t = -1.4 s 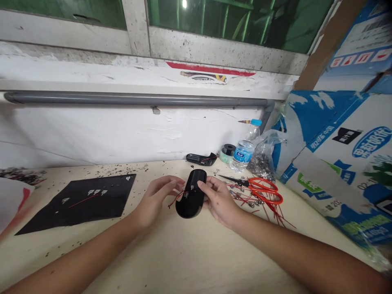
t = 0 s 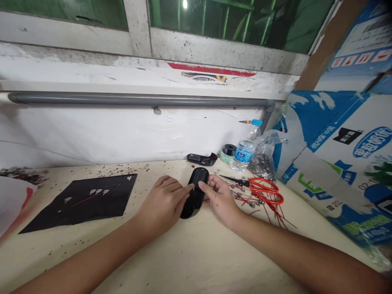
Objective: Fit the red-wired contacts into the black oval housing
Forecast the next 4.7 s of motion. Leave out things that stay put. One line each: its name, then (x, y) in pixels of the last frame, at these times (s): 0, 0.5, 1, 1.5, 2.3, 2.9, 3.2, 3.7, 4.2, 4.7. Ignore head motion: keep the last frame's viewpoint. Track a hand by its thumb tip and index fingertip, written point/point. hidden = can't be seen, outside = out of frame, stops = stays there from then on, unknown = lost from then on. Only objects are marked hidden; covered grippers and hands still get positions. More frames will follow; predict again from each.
black oval plastic housing: (195, 193) (193, 199) (190, 204) (194, 203) (197, 205) (194, 191) (194, 192) (193, 194) (193, 200) (194, 195)
red wire with metal contact: (182, 201) (179, 207) (176, 215) (180, 217) (184, 219) hidden hidden hidden (179, 212) (186, 216)
left hand: (186, 195)/(195, 190) (188, 182)/(190, 184) (195, 197)/(195, 197) (193, 193)/(197, 193) (194, 191)/(195, 195) (187, 194)/(190, 200) (186, 196)/(188, 202) (187, 199)/(189, 203) (191, 189)/(196, 189) (190, 190)/(193, 186)
right hand: (199, 182)/(203, 184) (197, 187)/(199, 184) (192, 194)/(192, 187) (193, 194)/(193, 186) (193, 195)/(192, 187) (194, 190)/(195, 186) (193, 190)/(195, 188) (193, 192)/(196, 190) (196, 190)/(198, 182) (194, 193)/(193, 186)

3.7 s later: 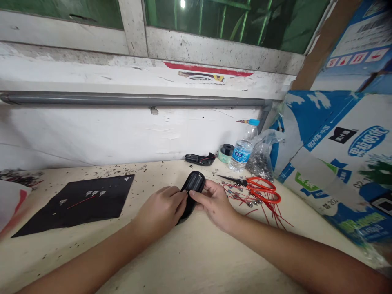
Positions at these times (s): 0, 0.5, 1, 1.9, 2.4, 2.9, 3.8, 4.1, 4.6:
black oval plastic housing: (190, 194) (191, 201) (191, 196) (192, 200) (190, 204) (190, 207) (189, 198) (187, 199) (187, 204)
red wire with metal contact: hidden (177, 213) (184, 217) (185, 222) (180, 222) (179, 226) (185, 193) (182, 196) hidden
left hand: (185, 199)/(186, 203) (188, 189)/(193, 189) (188, 191)/(190, 187) (187, 195)/(190, 197) (190, 195)/(187, 198) (190, 201)/(186, 203) (190, 193)/(188, 188) (183, 196)/(185, 200) (172, 207)/(176, 215)
right hand: (190, 193)/(193, 191) (194, 191)/(196, 182) (192, 194)/(191, 186) (188, 198)/(188, 195) (188, 196)/(188, 199) (186, 197)/(189, 202) (192, 185)/(197, 198) (190, 189)/(197, 198) (185, 196)/(194, 203)

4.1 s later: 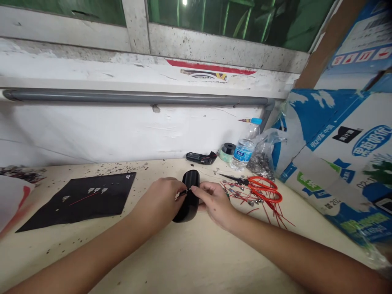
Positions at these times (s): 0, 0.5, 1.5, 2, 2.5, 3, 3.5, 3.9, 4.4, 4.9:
black oval plastic housing: (189, 197) (188, 202) (186, 186) (186, 190) (188, 195) (189, 199) (188, 186) (192, 194) (192, 201) (193, 202)
red wire with metal contact: (183, 194) hidden hidden hidden hidden hidden hidden (178, 197) (178, 214) (179, 214)
left hand: (184, 194)/(186, 198) (174, 204)/(178, 213) (186, 191)/(189, 192) (186, 194)/(185, 196) (188, 201)/(190, 197) (190, 205)/(192, 200) (186, 188)/(189, 187) (181, 178)/(182, 177) (192, 193)/(193, 185) (194, 194)/(190, 193)
right hand: (191, 187)/(198, 197) (186, 194)/(195, 201) (187, 211)/(196, 178) (185, 216)/(191, 186) (181, 219)/(190, 193) (181, 222)/(193, 199) (187, 199)/(189, 182) (195, 189)/(197, 179) (191, 196)/(196, 181) (190, 197)/(192, 182)

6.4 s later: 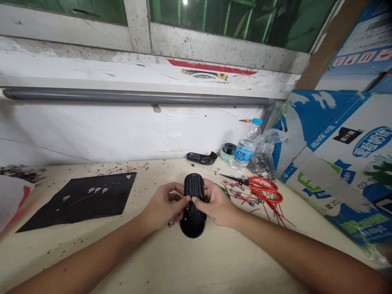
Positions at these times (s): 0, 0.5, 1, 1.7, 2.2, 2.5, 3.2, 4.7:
black oval plastic housing: (194, 206) (195, 205) (195, 204) (192, 196) (192, 196) (191, 197) (191, 197) (194, 204)
left hand: (193, 195)/(188, 196) (191, 192)/(191, 195) (191, 191)/(190, 194) (191, 193)/(191, 186) (191, 193)/(191, 190) (190, 194)/(192, 191) (190, 195)/(191, 192) (194, 195)/(188, 189)
right hand: (189, 201)/(190, 188) (197, 190)/(193, 184) (196, 193)/(193, 182) (194, 189)/(197, 183) (194, 189)/(197, 185) (193, 190)/(198, 185) (193, 190)/(197, 185) (190, 196)/(191, 181)

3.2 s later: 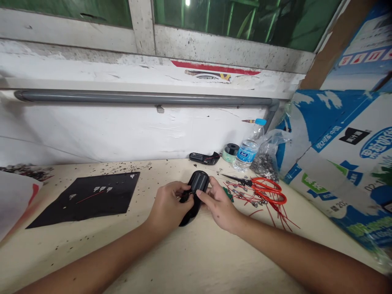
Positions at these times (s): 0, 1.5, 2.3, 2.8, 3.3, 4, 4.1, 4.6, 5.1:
black oval plastic housing: (194, 197) (198, 204) (196, 205) (197, 200) (203, 188) (203, 190) stops
red wire with metal contact: hidden (183, 219) (182, 218) (181, 210) (191, 191) (190, 191) (190, 191) (194, 192) (194, 192)
left hand: (193, 195)/(194, 192) (197, 195)/(191, 188) (196, 197)/(191, 188) (192, 187)/(190, 182) (185, 197)/(187, 201) (189, 194)/(194, 194) (189, 194)/(194, 196) (189, 197)/(197, 202) (195, 200)/(199, 203)
right hand: (196, 190)/(200, 185) (194, 195)/(194, 181) (198, 191)/(194, 180) (199, 187)/(198, 176) (207, 181)/(214, 171) (203, 185)/(213, 170) stops

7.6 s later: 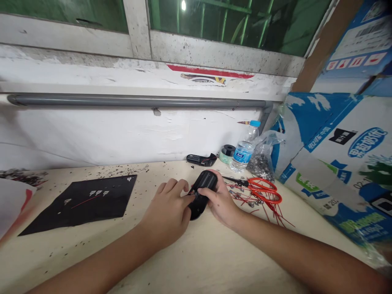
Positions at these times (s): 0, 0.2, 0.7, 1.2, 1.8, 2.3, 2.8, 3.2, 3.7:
black oval plastic housing: (202, 194) (201, 194) (202, 194) (200, 196) (202, 198) (202, 196) (201, 191) (197, 204) (197, 208)
red wire with metal contact: hidden hidden hidden hidden (185, 201) (187, 183) (186, 180) (180, 195) (175, 202)
left hand: (184, 205)/(195, 201) (186, 206)/(196, 201) (189, 206)/(201, 197) (198, 214)/(204, 202) (185, 185)/(193, 181) (188, 185)/(184, 180) (178, 188)/(178, 192) (195, 203)/(201, 202) (196, 205)/(197, 202)
right hand: (200, 190)/(207, 173) (200, 190)/(207, 173) (201, 188)/(206, 173) (203, 187)/(206, 174) (203, 184)/(205, 174) (203, 182)/(206, 173) (209, 178)/(213, 166) (202, 185)/(200, 171) (229, 187)/(234, 188)

